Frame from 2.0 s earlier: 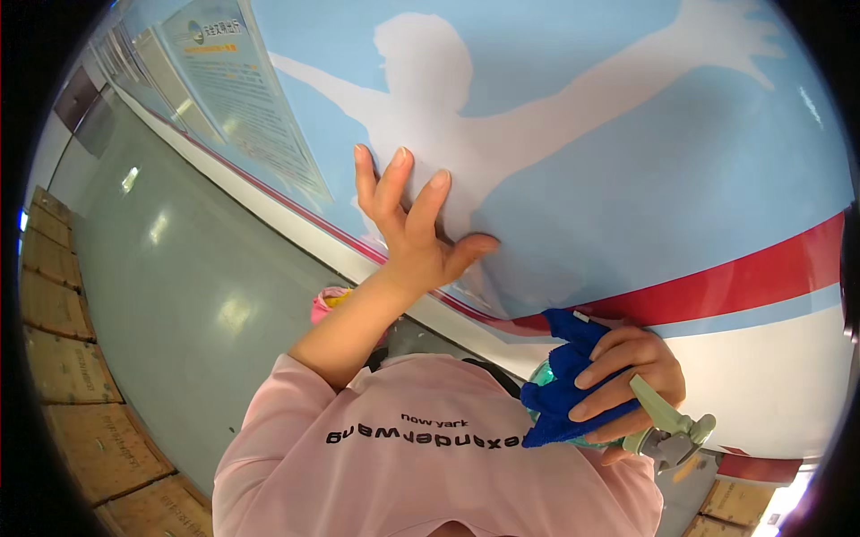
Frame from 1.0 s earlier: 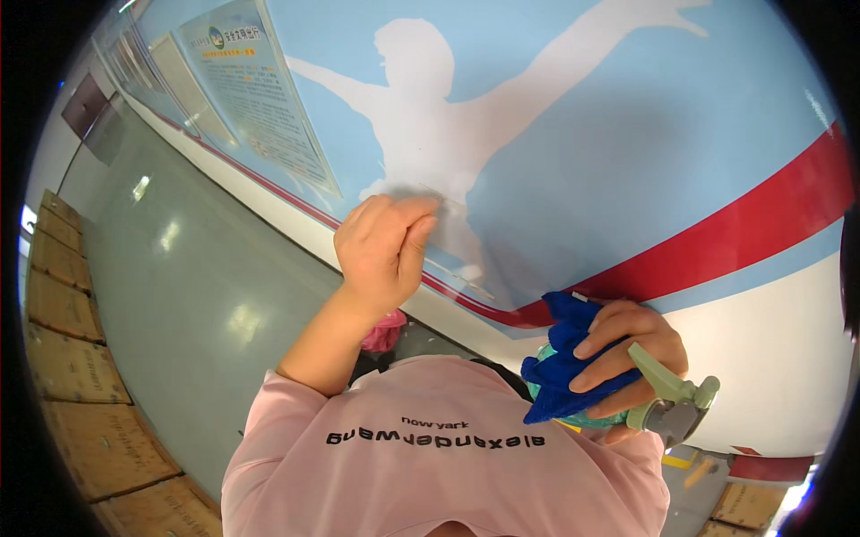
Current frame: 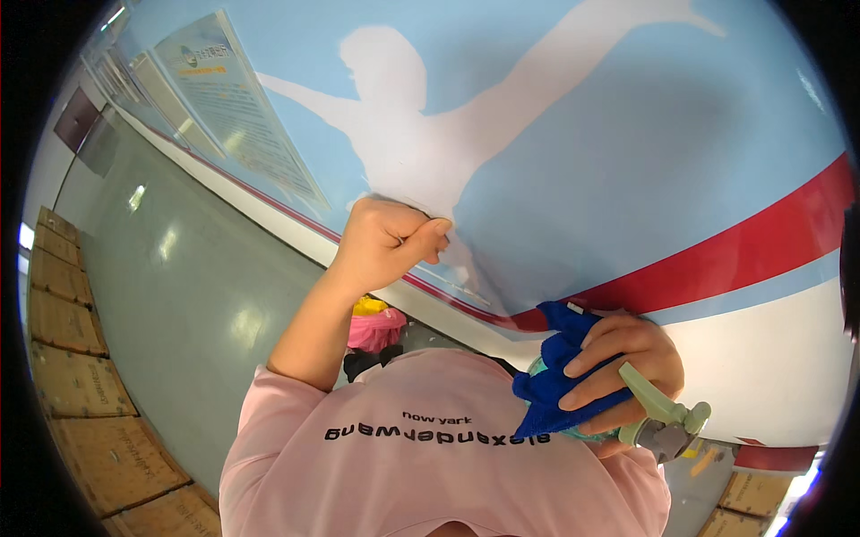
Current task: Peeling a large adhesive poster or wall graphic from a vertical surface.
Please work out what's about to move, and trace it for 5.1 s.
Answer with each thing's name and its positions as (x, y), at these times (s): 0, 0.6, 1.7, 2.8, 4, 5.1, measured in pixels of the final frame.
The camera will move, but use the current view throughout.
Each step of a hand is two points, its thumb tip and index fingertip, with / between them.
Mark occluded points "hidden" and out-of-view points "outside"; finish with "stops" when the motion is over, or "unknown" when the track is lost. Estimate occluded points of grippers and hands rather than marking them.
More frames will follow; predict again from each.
blue cleaning cloth: (559, 376) (559, 378) (556, 375) (559, 375) (563, 377) (372, 378)
translucent green spray bottle: (599, 416) (600, 419) (596, 416) (599, 417) (602, 417) (406, 428)
left hand: (447, 226)/(429, 247) (441, 216)/(425, 239) (457, 233)/(419, 211) (440, 212)/(410, 207) (414, 202)/(407, 204) (309, 315)/(301, 291)
right hand: (594, 448)/(587, 423) (596, 453)/(588, 425) (588, 450)/(584, 420) (594, 451)/(586, 422) (599, 450)/(590, 422) (385, 445)/(381, 416)

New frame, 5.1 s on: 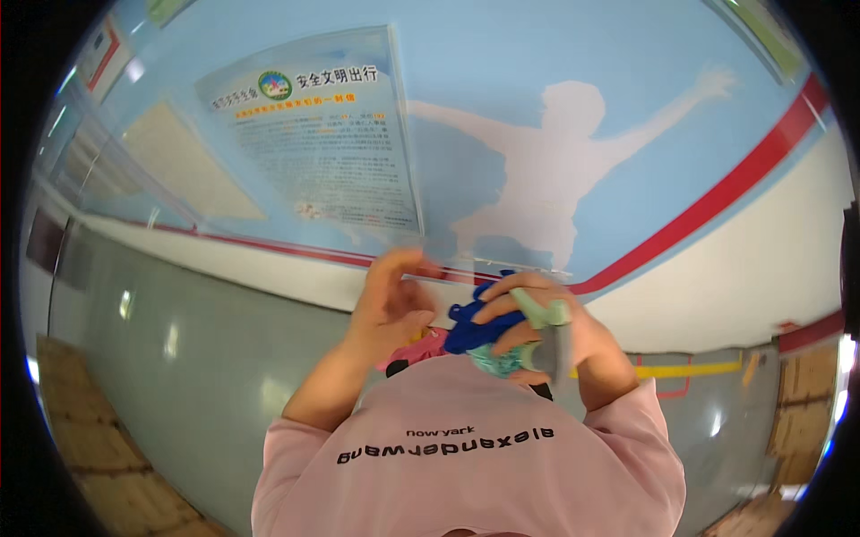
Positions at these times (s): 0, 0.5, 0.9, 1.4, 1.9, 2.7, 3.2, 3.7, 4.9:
blue cleaning cloth: (481, 324) (363, 338) (402, 318) (416, 318) (432, 319) (389, 243) (385, 240) (375, 279) (394, 301)
translucent green spray bottle: (521, 349) (382, 375) (406, 359) (390, 346) (407, 354) (359, 285) (354, 281) (342, 318) (359, 333)
left hand: (415, 296)/(404, 279) (380, 316)/(392, 315) (403, 302)/(420, 302) (405, 357)/(418, 296) (395, 360)/(439, 325) (355, 296)/(376, 263) (351, 290)/(371, 249) (343, 317)/(367, 286) (352, 345)/(378, 315)
right hand: (509, 374)/(501, 347) (371, 389)/(372, 365) (393, 370)/(403, 344) (394, 364)/(392, 337) (439, 315)/(438, 305) (549, 209)/(582, 224) (558, 210)/(586, 230) (542, 213)/(587, 230) (551, 212)/(582, 222)

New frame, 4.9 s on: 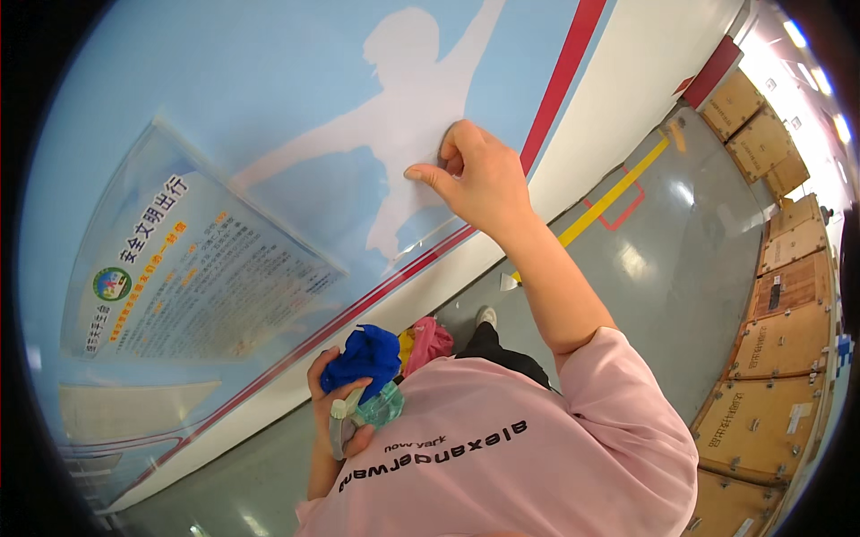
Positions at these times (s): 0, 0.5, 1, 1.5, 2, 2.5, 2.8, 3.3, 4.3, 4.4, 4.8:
right hand: (414, 173)/(449, 157) (382, 179)/(424, 162) (416, 160)/(433, 165) (400, 185)/(460, 174) (411, 170)/(449, 163) (412, 175)/(449, 161) (412, 176)/(451, 163) (409, 177)/(460, 163) (410, 169)/(456, 158) stops

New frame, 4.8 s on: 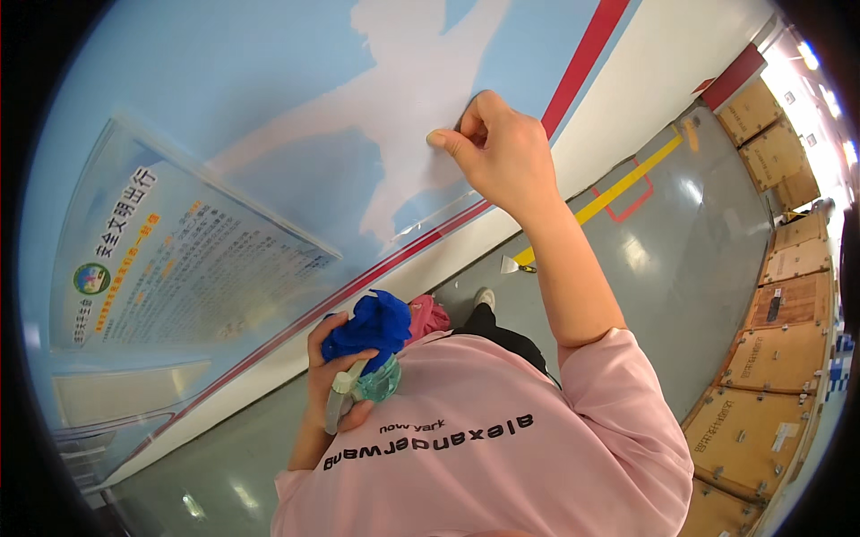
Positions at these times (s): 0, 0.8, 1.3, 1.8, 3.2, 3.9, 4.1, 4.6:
right hand: (427, 143)/(472, 134) (413, 149)/(468, 136) (428, 131)/(461, 128) (438, 139)/(485, 131) (444, 231)/(463, 233) (438, 136)/(474, 143) (441, 133)/(471, 139) (445, 141)/(483, 140)

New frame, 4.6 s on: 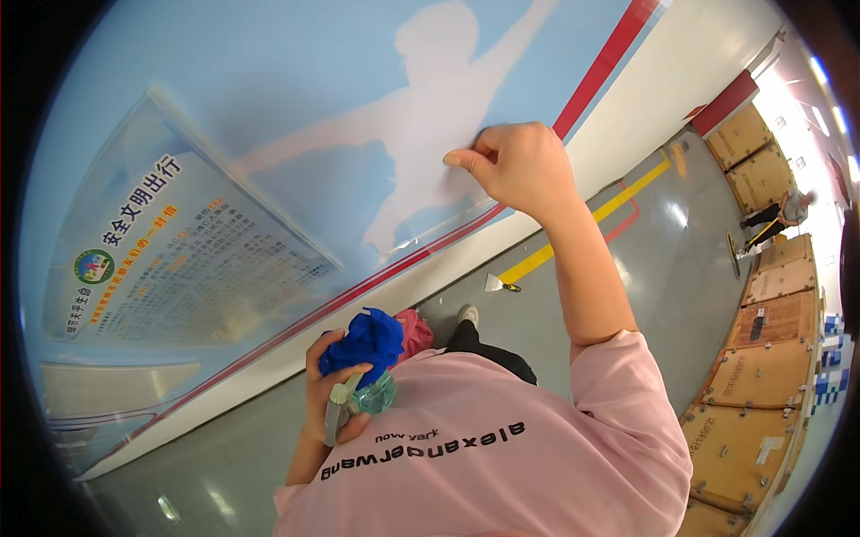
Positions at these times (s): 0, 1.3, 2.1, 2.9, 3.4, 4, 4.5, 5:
blue cleaning cloth: (365, 344) (381, 352) (364, 347) (369, 351) (373, 349) (386, 343) (382, 344) (370, 346)
left hand: (368, 405)/(365, 374) (382, 417)/(381, 376) (368, 416)/(364, 374) (366, 415)/(367, 377) (374, 413)/(373, 373) (382, 406)/(384, 370) (376, 408)/(380, 371) (372, 413)/(369, 370)
right hand: (447, 162)/(484, 163) (457, 147)/(474, 158) (448, 178)/(493, 171) (426, 157)/(481, 148) (426, 174)/(476, 148) (437, 162)/(484, 147) (455, 144)/(483, 142) (439, 163)/(486, 175)

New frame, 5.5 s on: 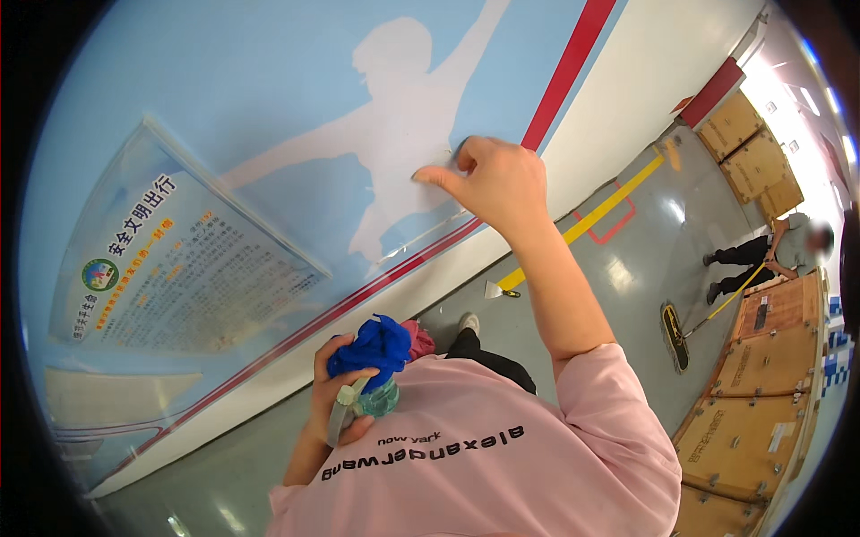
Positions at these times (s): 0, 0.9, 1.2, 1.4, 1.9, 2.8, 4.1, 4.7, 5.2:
right hand: (419, 176)/(466, 170) (435, 155)/(470, 161) (425, 167)/(465, 165) (420, 168)/(466, 169) (442, 152)/(466, 163) (439, 155)/(475, 175) (431, 145)/(424, 184) (438, 135)/(426, 182) (433, 146)/(422, 181)

